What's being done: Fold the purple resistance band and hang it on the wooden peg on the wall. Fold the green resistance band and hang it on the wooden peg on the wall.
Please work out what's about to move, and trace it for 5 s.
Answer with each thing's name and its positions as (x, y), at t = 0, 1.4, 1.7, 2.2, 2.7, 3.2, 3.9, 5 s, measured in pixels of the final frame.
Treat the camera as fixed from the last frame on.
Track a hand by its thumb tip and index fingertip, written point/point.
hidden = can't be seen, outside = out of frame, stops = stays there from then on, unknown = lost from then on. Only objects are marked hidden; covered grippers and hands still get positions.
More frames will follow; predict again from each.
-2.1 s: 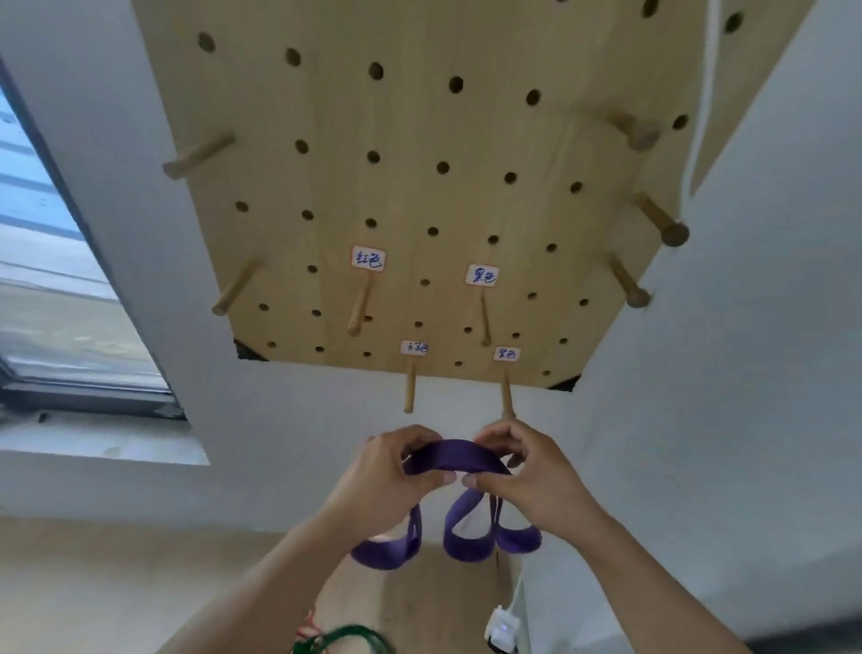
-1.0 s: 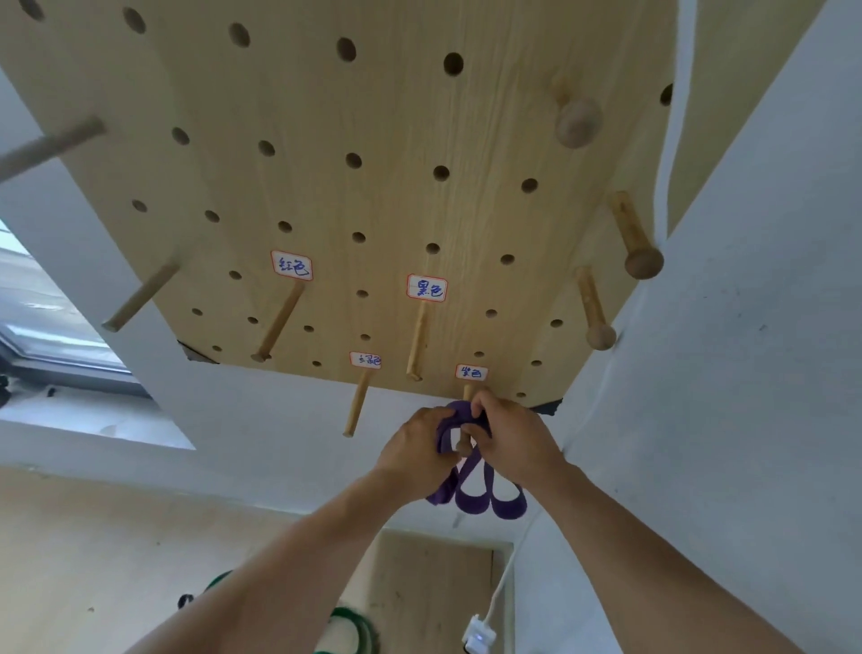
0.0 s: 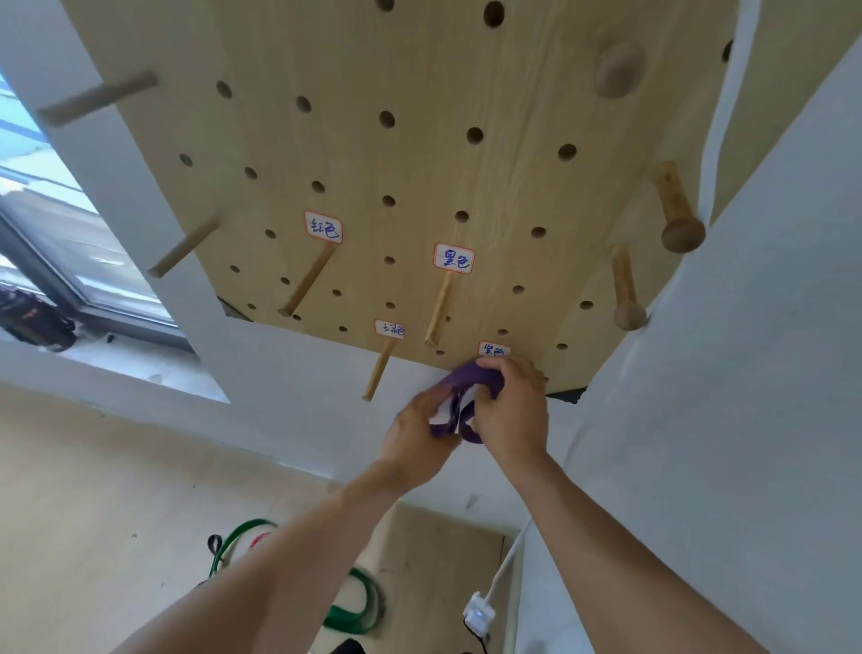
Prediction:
purple resistance band: (469, 376) hidden hidden hidden hidden outside hidden hidden
green resistance band: (353, 604) (353, 604) (353, 604) (277, 597) (254, 638) outside outside (237, 649)
left hand: (455, 438)/(454, 387) (194, 613)/(199, 594) (230, 619)/(231, 600) (238, 638)/(243, 603) (232, 652)/(225, 613) outside/(239, 653) (147, 594)/(160, 599) (255, 653)/(240, 650)
right hand: (483, 388)/(480, 363) (258, 606)/(251, 605) (287, 605)/(287, 592) (274, 610)/(266, 597) (256, 581)/(254, 585) outside (256, 647)/(258, 644) (255, 645)/(250, 623)

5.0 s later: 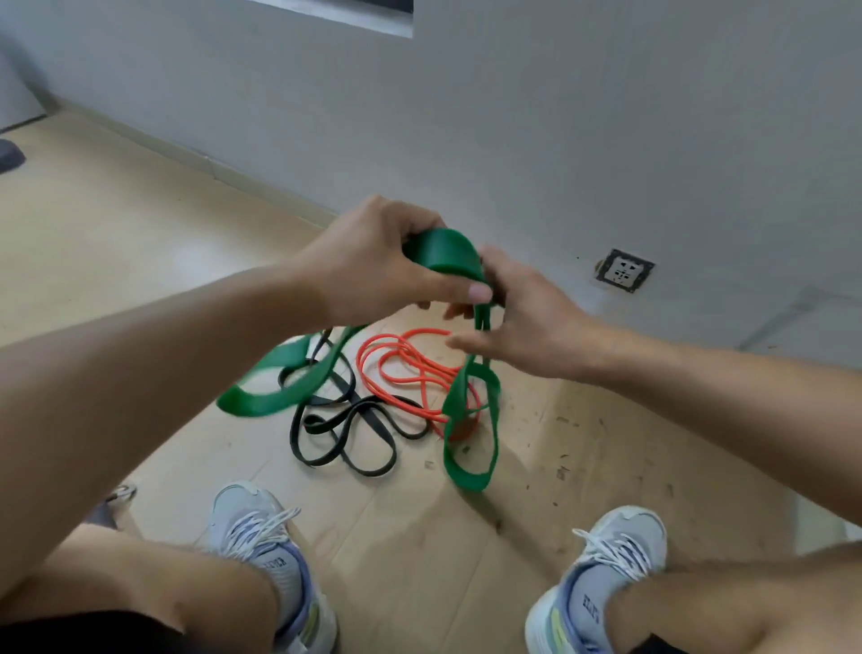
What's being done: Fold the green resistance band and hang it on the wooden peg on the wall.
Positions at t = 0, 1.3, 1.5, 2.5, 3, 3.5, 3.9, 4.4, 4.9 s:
green resistance band: (451, 263) (439, 289) (433, 285) (401, 268) (420, 282) (316, 287) (359, 299) (376, 301) (416, 302)
left hand: (490, 293)/(450, 282) (481, 329)/(447, 301) (492, 312)/(434, 288) (435, 146)/(381, 155) (414, 121)/(387, 137) (320, 188)/(282, 195) (375, 218)/(339, 214) (406, 211)/(362, 212) (427, 191)/(379, 191)
right hand: (446, 338)/(447, 286) (453, 357)/(456, 314) (455, 355)/(449, 313) (454, 400)/(466, 371) (460, 399)/(463, 403) (475, 405)/(476, 405) (518, 429)/(509, 376) (451, 394)/(448, 327) (470, 384)/(471, 396)

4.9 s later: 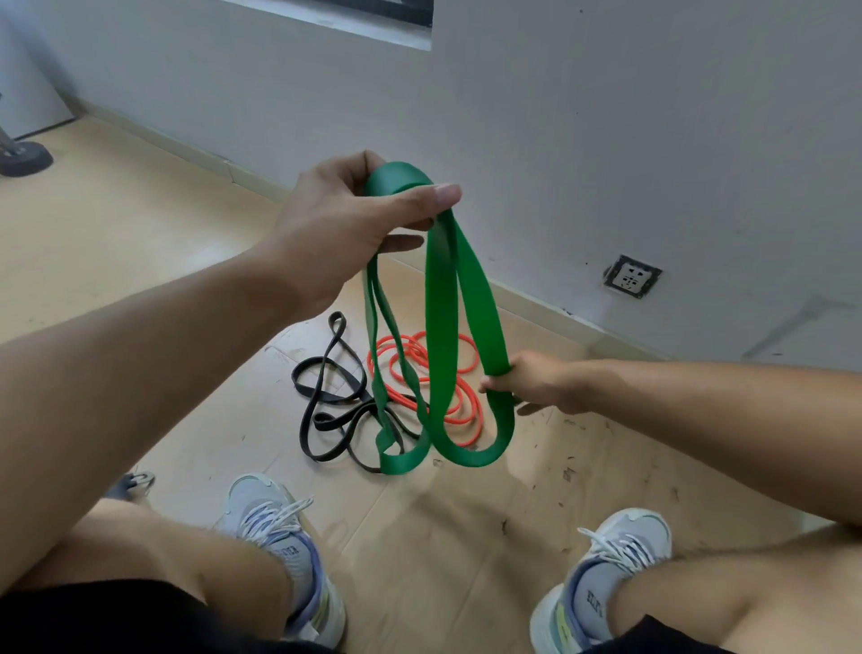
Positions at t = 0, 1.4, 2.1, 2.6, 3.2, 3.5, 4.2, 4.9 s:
green resistance band: (436, 297) (341, 278) (410, 298) (405, 297) (364, 330) (365, 309) (343, 325) (395, 316)
left hand: (453, 193)/(408, 192) (370, 160)/(327, 170) (420, 202)/(380, 207) (431, 167)/(391, 191) (414, 250)/(399, 232) (368, 233)/(351, 225) (321, 214)/(298, 215) (463, 179)/(423, 198)
right hand: (481, 381)/(482, 393) (531, 402)/(526, 396) (429, 384)/(431, 303) (432, 413)/(447, 393) (509, 411)/(502, 416) (508, 346)/(496, 358) (526, 419)/(518, 408) (417, 372)/(406, 298)

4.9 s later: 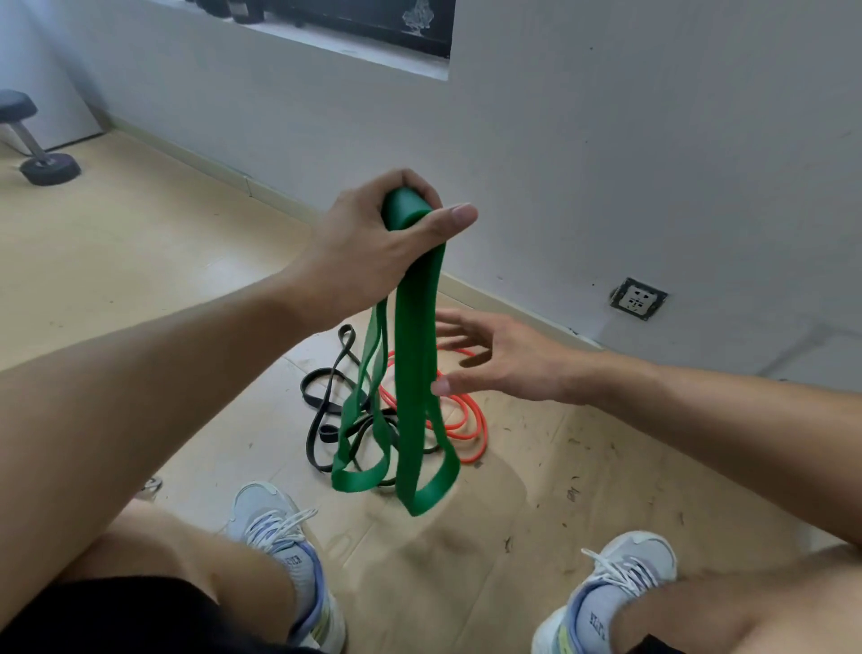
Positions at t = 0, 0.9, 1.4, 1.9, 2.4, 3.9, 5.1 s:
green resistance band: (412, 330) (436, 343) (426, 343) (424, 351) (423, 345) (414, 320) (452, 361)
left hand: (481, 206)/(442, 221) (484, 261)/(466, 235) (476, 256)/(468, 234) (480, 271)/(475, 247) (474, 283)/(472, 257) (384, 168)/(367, 142) (447, 378)/(471, 283)
right hand: (430, 385)/(419, 313) (437, 370)/(431, 345) (450, 364)/(442, 336) (440, 370)/(422, 339) (444, 382)/(430, 362) (417, 387)/(414, 368) (436, 386)/(441, 357)

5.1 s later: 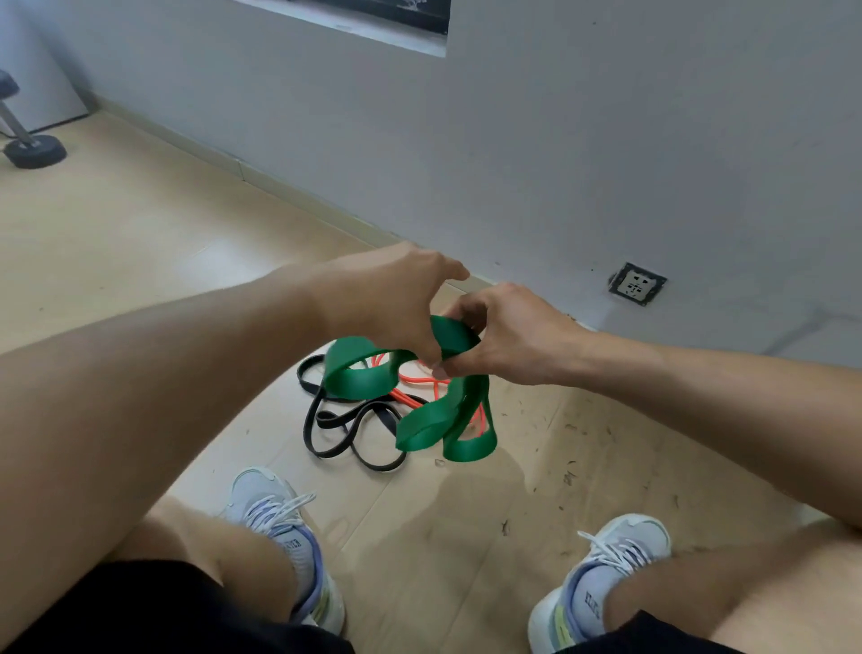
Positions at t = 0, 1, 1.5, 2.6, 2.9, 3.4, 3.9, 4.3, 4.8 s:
green resistance band: (451, 344) (416, 311) (454, 323) (426, 312) (426, 318) (440, 281) (438, 257) (434, 264) (492, 234)
left hand: (447, 360)/(471, 264) (368, 344)/(387, 312) (452, 335)/(439, 319) (416, 325)/(415, 310) (437, 334)/(428, 313) (439, 303)/(429, 284) (436, 280)/(422, 261) (456, 292)/(439, 257) (485, 276)/(477, 241)
right hand: (436, 368)/(440, 340) (457, 340)/(449, 308) (467, 357)/(462, 307) (474, 362)/(465, 324) (442, 362)/(430, 297) (445, 320)/(444, 298) (460, 343)/(465, 334) (456, 297)/(451, 242) (521, 252)/(510, 206)

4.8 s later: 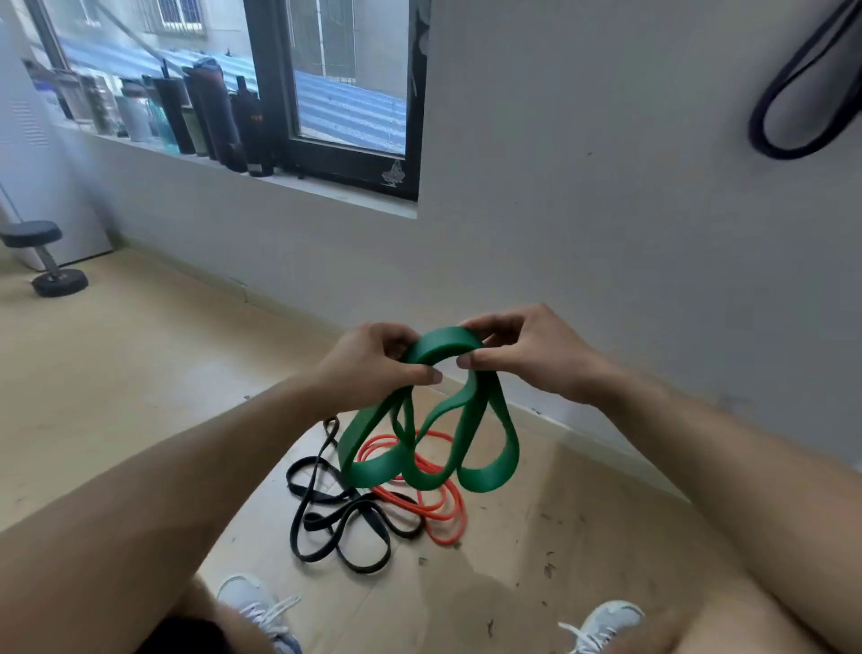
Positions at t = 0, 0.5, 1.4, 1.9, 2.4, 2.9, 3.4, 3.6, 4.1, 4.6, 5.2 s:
green resistance band: (444, 351) (449, 407) outside outside outside outside outside outside outside outside outside
left hand: (441, 378)/(436, 355) (447, 421)/(445, 406) outside outside outside outside outside outside outside outside outside
right hand: (464, 362)/(456, 332) (458, 423)/(444, 405) outside outside outside outside outside outside outside outside outside

